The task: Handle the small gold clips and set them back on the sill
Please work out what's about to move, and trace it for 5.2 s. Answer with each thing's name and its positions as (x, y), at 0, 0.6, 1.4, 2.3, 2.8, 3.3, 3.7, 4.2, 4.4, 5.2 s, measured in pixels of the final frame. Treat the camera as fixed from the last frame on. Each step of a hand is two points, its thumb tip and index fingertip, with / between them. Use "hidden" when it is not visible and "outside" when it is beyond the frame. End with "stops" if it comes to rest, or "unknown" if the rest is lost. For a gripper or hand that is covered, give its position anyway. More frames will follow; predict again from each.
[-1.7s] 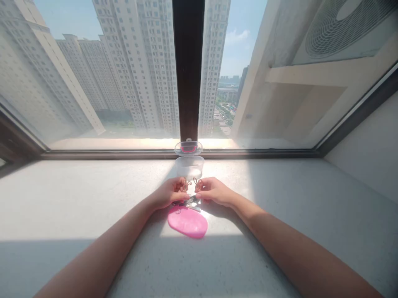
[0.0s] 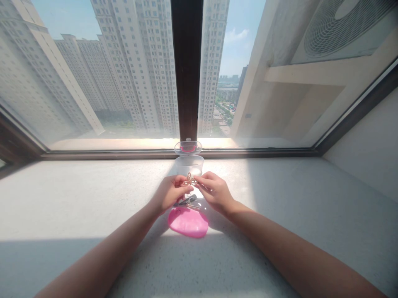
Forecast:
gold looped hair clip: (187, 180) (188, 179) (183, 177) (186, 157) (192, 172) stops
gold looped hair clip: (193, 180) (193, 182) (185, 180) (187, 158) (194, 173) stops
gold snap hair clip: hidden hidden hidden (176, 188) (176, 188) (176, 188) (178, 188) (182, 188) (179, 186) (177, 179)
gold snap hair clip: (194, 208) (194, 208) (194, 208) (194, 208) (194, 208) (192, 205) (191, 202) (189, 199) (194, 207) (197, 185)
left hand: (194, 188)/(192, 186) (193, 183)/(192, 187) (186, 180)/(186, 180) (186, 159)/(188, 159) (188, 158)/(189, 157) (176, 186)/(177, 182) (177, 190)/(175, 188) (180, 188)/(176, 190) (178, 183)/(176, 188) (178, 178)/(177, 186)
right hand: (197, 185)/(191, 179) (196, 190)/(191, 176) (203, 183)/(203, 165) (205, 178)/(201, 169) (203, 181)/(199, 174) (197, 208)/(192, 205) (199, 205)/(189, 204) (197, 198)/(188, 196) (198, 195)/(190, 195) (200, 195)/(198, 194)

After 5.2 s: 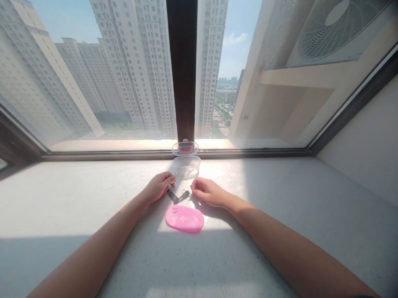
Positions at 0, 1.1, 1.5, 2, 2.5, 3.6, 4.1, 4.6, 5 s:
left hand: (175, 177)/(175, 186) (177, 181)/(177, 184) (175, 184)/(176, 183) (174, 186)/(177, 185) (174, 184)/(175, 183) (178, 182)/(177, 181) stops
right hand: (196, 194)/(194, 193) (197, 186)/(196, 186) (196, 183)/(196, 184) (196, 182)/(193, 182) (195, 185)/(196, 185) (195, 186)/(195, 184) (192, 188)/(195, 185) (190, 188)/(191, 188) (191, 189)/(193, 188)

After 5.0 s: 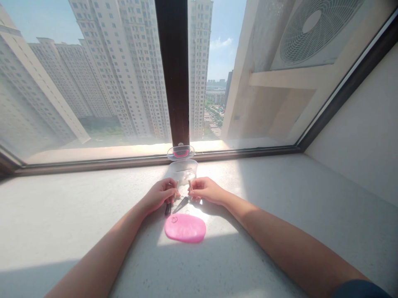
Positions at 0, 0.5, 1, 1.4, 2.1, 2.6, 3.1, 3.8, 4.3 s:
gold snap hair clip: (177, 188) (177, 189) (177, 187) (177, 187) (161, 135) (179, 138) (174, 144) (184, 178) (175, 166)
gold snap hair clip: (190, 187) (189, 187) (189, 188) (190, 186) (219, 141) (217, 146) (201, 145) (219, 157) (221, 154)
left hand: (177, 191)/(176, 190) (178, 193)/(178, 194) (180, 194)/(179, 193) (181, 193)/(179, 193) (163, 138)/(167, 150) (182, 145)/(177, 122) (175, 159)/(179, 135) (180, 178)/(179, 174) (179, 171)/(190, 156)
right hand: (189, 195)/(191, 194) (189, 196)/(191, 194) (189, 195)/(190, 194) (190, 194)/(191, 193) (218, 150)/(216, 126) (218, 153)/(212, 137) (201, 153)/(182, 140) (221, 196)/(199, 123) (220, 199)/(202, 120)

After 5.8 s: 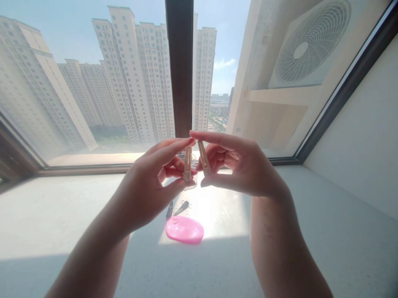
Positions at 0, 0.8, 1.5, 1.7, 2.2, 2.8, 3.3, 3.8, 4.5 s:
gold snap hair clip: (188, 163) (185, 159) (180, 158) (181, 160) (181, 161) (183, 161) (182, 158) (182, 158) (189, 164)
gold snap hair clip: (204, 158) (197, 155) (198, 151) (201, 149) (200, 152) (199, 153) (197, 151) (197, 152) (201, 152)
left hand: (192, 180)/(199, 141) (191, 175)/(191, 141) (186, 175)/(186, 141) (186, 177)/(186, 142) (184, 177)/(186, 144) (183, 173)/(190, 143) (185, 171)/(188, 140) (185, 172)/(187, 141) (194, 185)/(193, 144)
right hand: (204, 186)/(192, 136) (197, 181)/(187, 135) (199, 180)/(191, 134) (201, 176)/(196, 131) (200, 182)/(195, 134) (199, 182)/(192, 135) (198, 177)/(191, 132) (197, 178)/(189, 133) (201, 182)/(193, 132)

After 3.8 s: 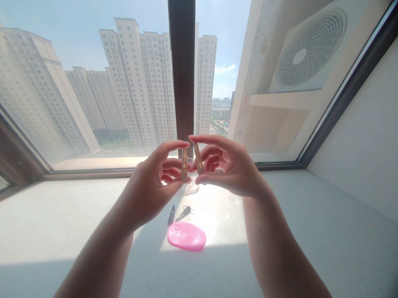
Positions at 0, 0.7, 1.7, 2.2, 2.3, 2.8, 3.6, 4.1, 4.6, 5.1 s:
gold snap hair clip: (184, 164) (191, 171) (176, 159) (183, 169) (183, 170) (182, 170) (186, 172) (189, 173) (183, 169) (183, 166)
gold snap hair clip: (198, 159) (203, 160) (198, 161) (192, 163) (191, 165) (193, 165) (193, 165) (194, 166) (194, 164) (194, 160)
left hand: (187, 178)/(188, 148) (196, 192)/(194, 151) (180, 175)/(184, 143) (186, 186)/(188, 153) (186, 185)/(188, 155) (186, 186)/(186, 159) (189, 186)/(192, 155) (194, 194)/(195, 163) (194, 188)/(191, 156) (192, 183)/(191, 152)
right hand: (199, 184)/(191, 141) (202, 190)/(195, 140) (198, 190)/(190, 144) (191, 185)/(183, 149) (191, 187)/(183, 149) (192, 191)/(184, 149) (193, 192)/(183, 149) (194, 191)/(184, 149) (194, 186)/(184, 147) (195, 178)/(185, 146)

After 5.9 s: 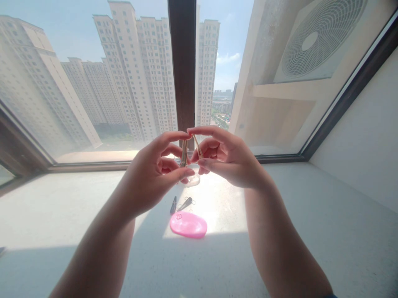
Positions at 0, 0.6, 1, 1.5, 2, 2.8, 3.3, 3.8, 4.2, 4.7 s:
gold snap hair clip: (184, 154) (184, 151) (183, 150) (185, 150) (185, 150) (183, 146) stops
left hand: (192, 171)/(192, 139) (187, 164)/(192, 142) (187, 164)/(192, 139) (188, 164)/(193, 138) (190, 165)/(194, 139) (189, 164)/(190, 134) (187, 164)/(191, 134) (187, 163)/(193, 135) (189, 164)/(191, 134) (191, 163)/(188, 134)

